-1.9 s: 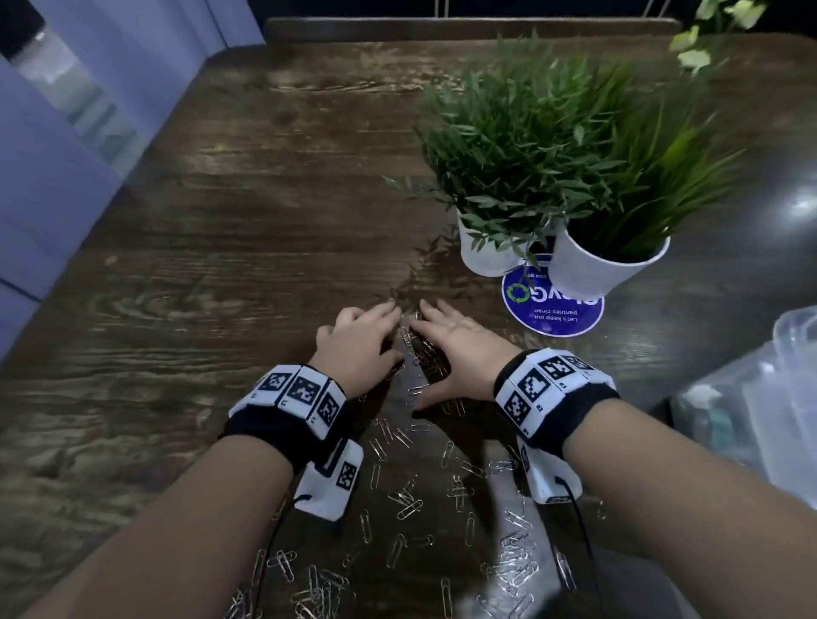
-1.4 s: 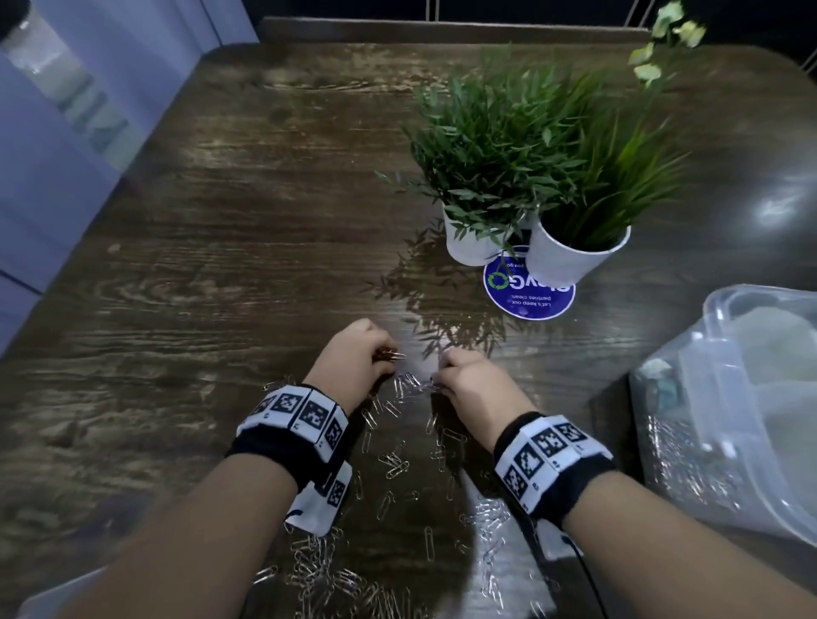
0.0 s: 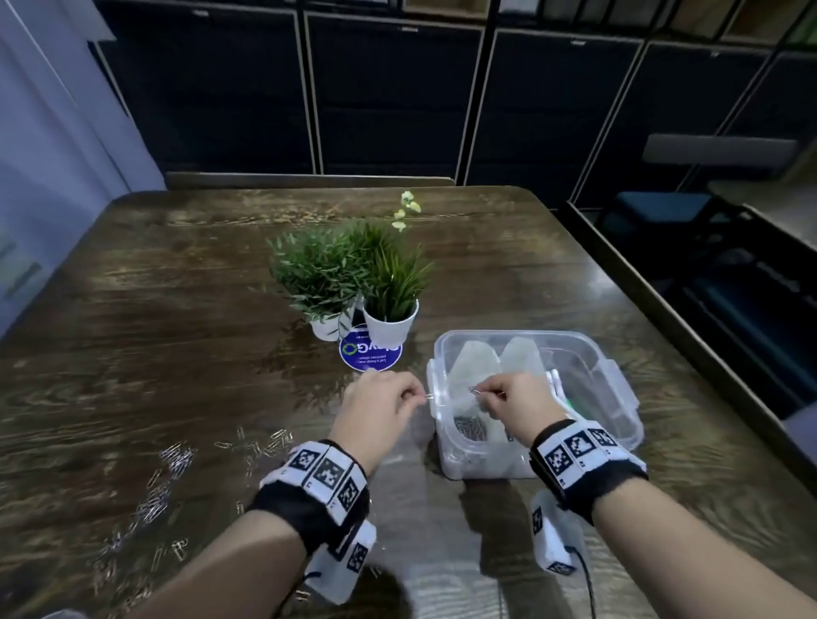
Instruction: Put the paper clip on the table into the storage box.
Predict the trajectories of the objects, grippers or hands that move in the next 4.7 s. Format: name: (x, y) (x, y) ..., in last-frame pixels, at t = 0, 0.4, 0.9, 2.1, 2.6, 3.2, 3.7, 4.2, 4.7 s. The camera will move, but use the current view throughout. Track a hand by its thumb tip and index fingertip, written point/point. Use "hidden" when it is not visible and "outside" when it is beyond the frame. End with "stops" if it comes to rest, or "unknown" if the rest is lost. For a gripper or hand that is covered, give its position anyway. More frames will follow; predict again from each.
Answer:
small bunch of silver paper clips: hidden hidden hidden (234, 487) (282, 449) hidden hidden hidden hidden
left hand: (425, 393)/(423, 396) (477, 410)/(474, 394) (270, 441)/(250, 419) (227, 489)/(222, 484) (280, 455)/(275, 459) (473, 405)/(469, 406) (341, 422)/(335, 399) (186, 481)/(183, 455) (188, 462)/(185, 459)
right hand: (482, 394)/(475, 394) (484, 379)/(474, 382) (325, 422)/(329, 389) (325, 476)/(315, 477) (403, 426)/(396, 426) (499, 387)/(489, 395) (397, 413)/(400, 392) (284, 473)/(302, 438) (307, 457)/(299, 456)

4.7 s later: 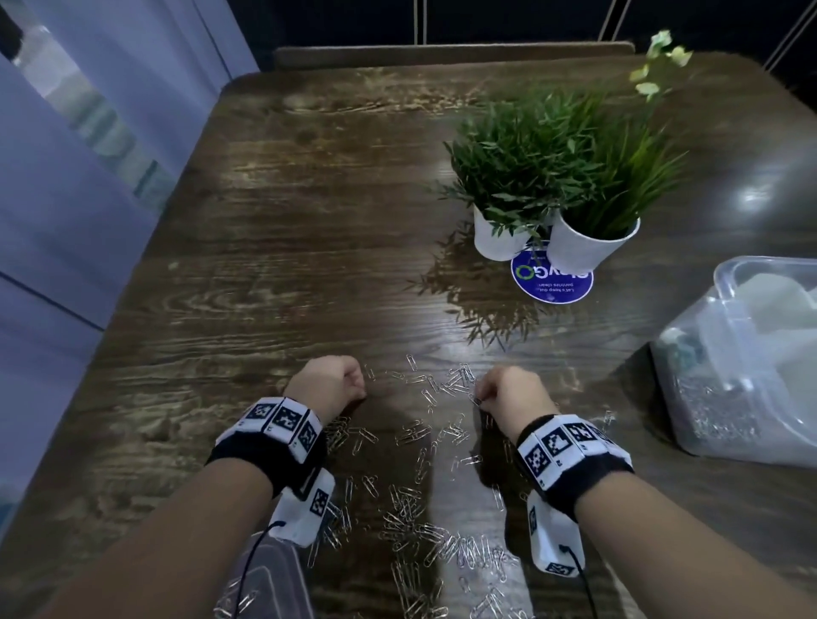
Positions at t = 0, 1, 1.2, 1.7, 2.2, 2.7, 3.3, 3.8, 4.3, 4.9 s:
small bunch of silver paper clips: hidden hidden hidden (412, 365) (406, 380) (396, 381) (416, 373) (400, 368) (390, 386) (390, 382)
small bunch of silver paper clips: hidden hidden hidden (451, 377) (461, 377) (473, 400) (468, 398) (484, 364) (465, 371) (418, 376)
left hand: (361, 390)/(357, 387) (399, 383)/(389, 369) (396, 380)/(390, 382) (415, 370)/(412, 348) (402, 365)/(403, 369) (392, 375)/(389, 382) (406, 375)/(400, 368) (391, 364)/(392, 368) (382, 387)/(380, 391) (377, 375)/(383, 374)
right hand: (491, 400)/(478, 397) (465, 374)/(457, 374) (468, 377)/(456, 376) (457, 375)/(452, 372) (468, 374)/(460, 373) (478, 400)/(471, 394) (480, 399)/(467, 396) (491, 366)/(484, 361) (475, 366)/(466, 369) (430, 374)/(421, 382)

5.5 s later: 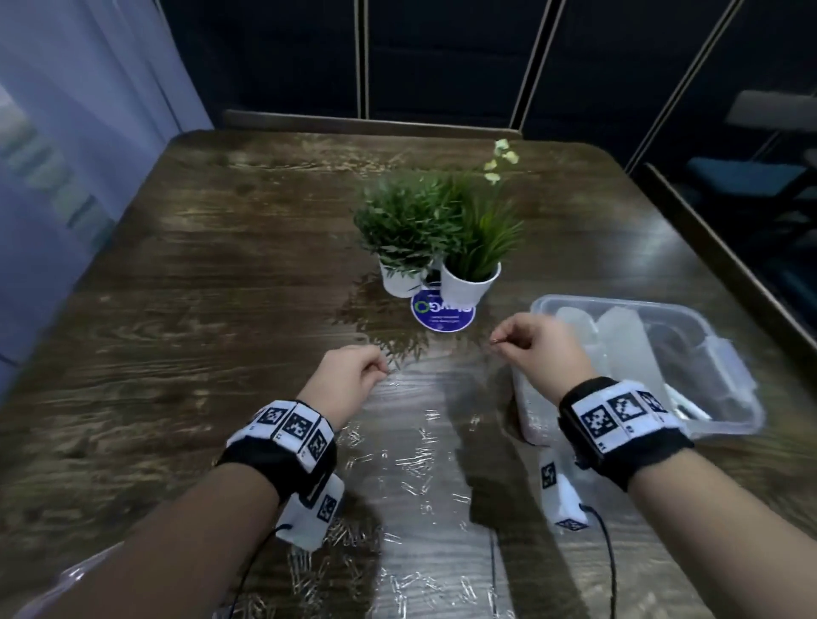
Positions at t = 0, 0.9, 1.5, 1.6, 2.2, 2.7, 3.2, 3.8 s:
small bunch of silver paper clips: hidden hidden hidden hidden hidden (344, 419) (346, 411) (348, 402)
left hand: (380, 374)/(387, 373) (536, 351)/(541, 338) (337, 443)/(326, 400) (333, 433)/(328, 400) (325, 414)/(325, 426) (351, 421)/(345, 410) (343, 423)/(341, 423) (341, 397)/(343, 397)
right hand: (496, 349)/(497, 349) (568, 331)/(568, 331) (397, 400)/(382, 377) (398, 393)/(379, 375) (398, 403)/(389, 399) (406, 408)/(397, 400) (409, 407)/(399, 399) (400, 403)/(395, 404)

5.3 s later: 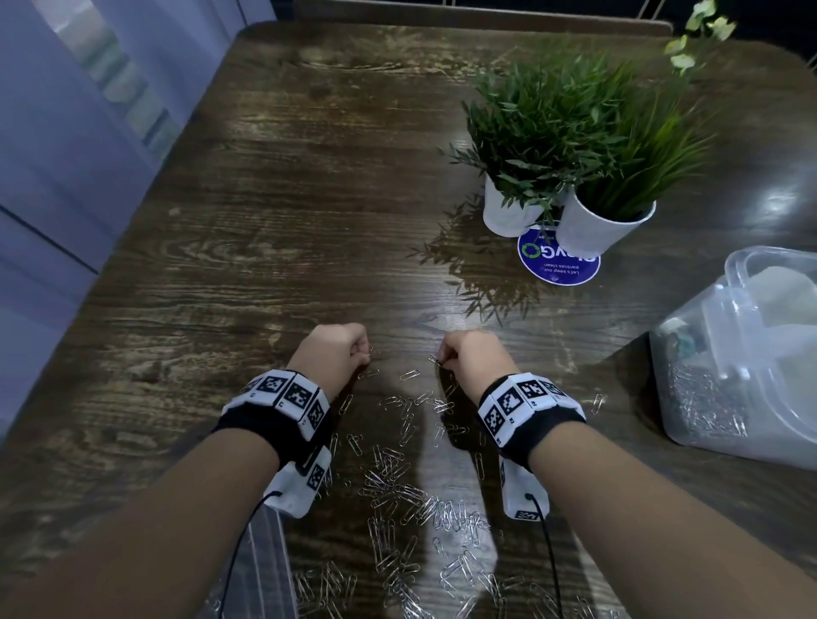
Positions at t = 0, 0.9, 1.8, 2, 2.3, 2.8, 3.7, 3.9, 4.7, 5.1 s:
clear plastic storage box with dividers: (743, 357) (743, 357) (743, 357) (743, 357) (743, 357) (743, 357) (743, 357) (743, 357) (663, 302) (583, 285)
small bunch of silver paper clips: hidden hidden (455, 377) (455, 383) (447, 388) (472, 400) hidden hidden hidden hidden
left hand: (365, 356)/(364, 355) (366, 348)/(364, 346) (400, 371)/(395, 370) (413, 369)/(408, 357) (407, 362)/(406, 358) (408, 366)/(400, 368) outside outside/(803, 369) (616, 280)/(605, 237) (495, 253)/(489, 225)
right hand: (453, 363)/(440, 367) (454, 347)/(453, 350) (464, 371)/(460, 373) (464, 380)/(460, 378) (455, 386)/(447, 382) (480, 394)/(477, 399) outside outside (811, 329)/outside (694, 310)/(754, 264)

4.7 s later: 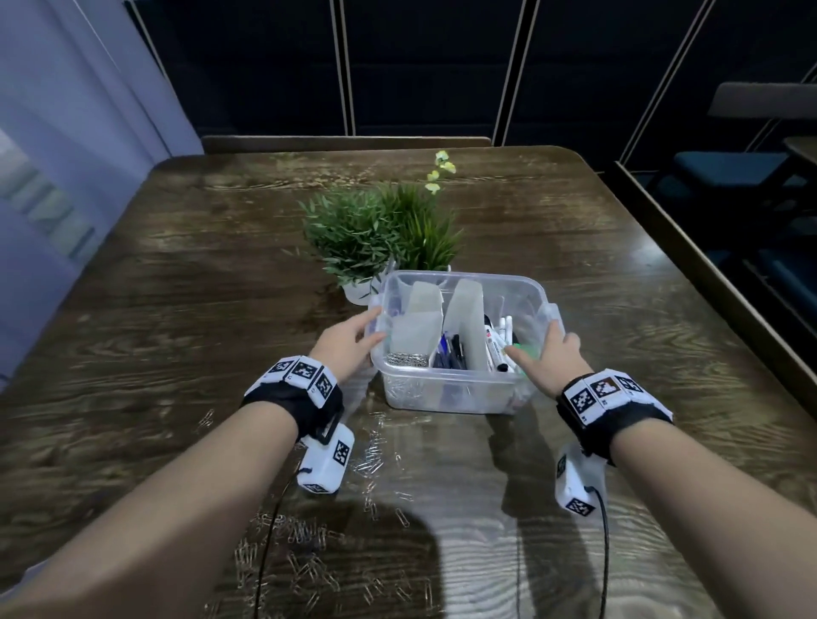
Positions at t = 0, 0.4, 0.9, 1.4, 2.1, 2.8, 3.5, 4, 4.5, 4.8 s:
clear plastic storage box with dividers: (460, 340) (392, 335) (370, 336) (370, 336) (370, 336) (370, 336) (366, 381) (347, 403) (355, 400) (359, 395)
left hand: (381, 331)/(380, 303) (297, 324)/(301, 305) (341, 440)/(338, 415) (379, 448)/(384, 420) (360, 436)/(358, 434) (317, 340)/(328, 345) (320, 391)/(321, 391) (278, 409)/(279, 415) (281, 408)/(282, 403) (284, 406)/(282, 398)
right hand: (508, 346)/(554, 320) (431, 343)/(475, 309) (412, 449)/(431, 418) (417, 427)/(415, 430) (388, 446)/(388, 450) (387, 439)/(382, 443) (373, 441)/(377, 431) (302, 379)/(302, 379) (374, 460)/(386, 435) (384, 516)/(378, 487)

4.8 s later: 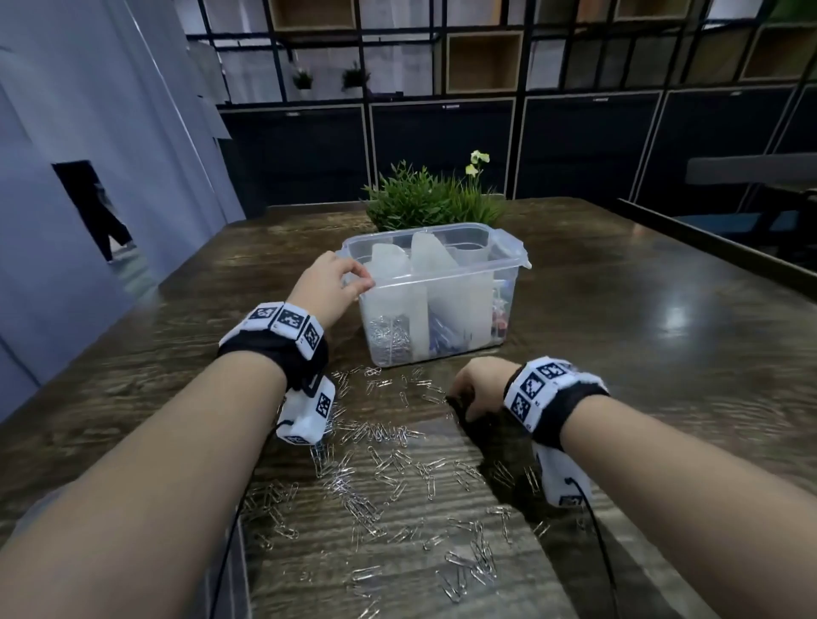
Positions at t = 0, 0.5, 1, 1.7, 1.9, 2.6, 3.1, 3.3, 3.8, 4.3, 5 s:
clear plastic storage box with dividers: (434, 292) (406, 292) (335, 289) (328, 299) (327, 297) (326, 278) (326, 286) (328, 287) (329, 289) (331, 298) (327, 302)
left hand: (371, 280)/(367, 281) (336, 280)/(325, 284) (276, 281)/(268, 284) (271, 287)/(269, 288) (268, 286)/(262, 288) (250, 278)/(262, 260) (253, 278)/(266, 270) (256, 277)/(266, 274) (261, 282)/(269, 284) (266, 292)/(271, 299) (266, 293)/(272, 300)
right hand: (468, 418)/(456, 399) (454, 384)/(450, 382) (463, 393)/(464, 383) (303, 251)/(296, 252) (283, 258)/(279, 258) (257, 379)/(258, 348) (261, 417)/(272, 384) (285, 418)/(288, 404) (323, 420)/(309, 412) (355, 352)/(349, 352) (291, 257)/(293, 263)

